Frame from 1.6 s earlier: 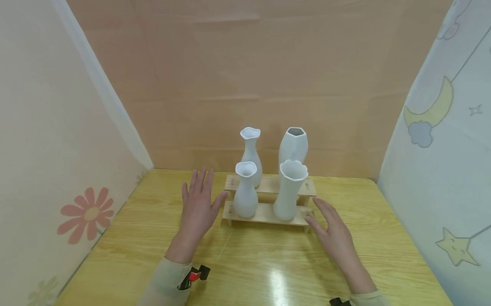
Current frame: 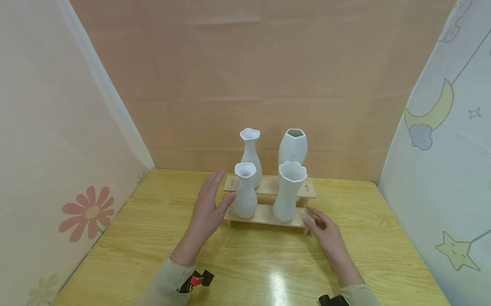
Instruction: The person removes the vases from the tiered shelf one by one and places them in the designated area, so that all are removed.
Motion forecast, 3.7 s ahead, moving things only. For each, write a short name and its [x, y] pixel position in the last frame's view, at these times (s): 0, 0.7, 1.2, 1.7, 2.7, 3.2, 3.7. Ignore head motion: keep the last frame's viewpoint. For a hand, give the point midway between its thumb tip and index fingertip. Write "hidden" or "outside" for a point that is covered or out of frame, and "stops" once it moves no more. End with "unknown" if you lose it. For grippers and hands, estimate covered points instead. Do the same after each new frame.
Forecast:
left hand: [232, 183] [234, 183] [242, 178] [247, 177] [251, 182] [250, 183] [247, 184]

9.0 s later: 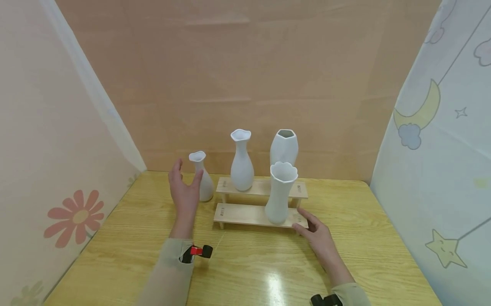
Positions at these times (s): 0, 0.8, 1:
left hand: [192, 165] [203, 161] [212, 163]

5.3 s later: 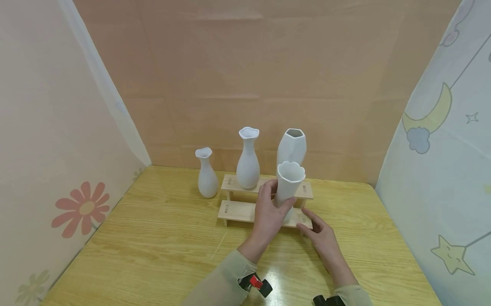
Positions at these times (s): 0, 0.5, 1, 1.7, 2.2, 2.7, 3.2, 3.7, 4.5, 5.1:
white vase with wide scalloped rim: [287, 192] [287, 192] [284, 193] [261, 191] [234, 187] [204, 183] [186, 180] [181, 177] stops
left hand: [293, 191] [294, 192] [291, 192] [266, 191] [238, 187] [204, 183] [187, 179] [181, 174] [180, 171] [180, 169]

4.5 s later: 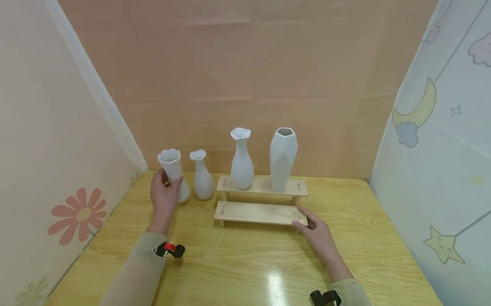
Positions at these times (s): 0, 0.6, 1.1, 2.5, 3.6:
left hand: [175, 174] [176, 172] [178, 170] [172, 160] [205, 153]

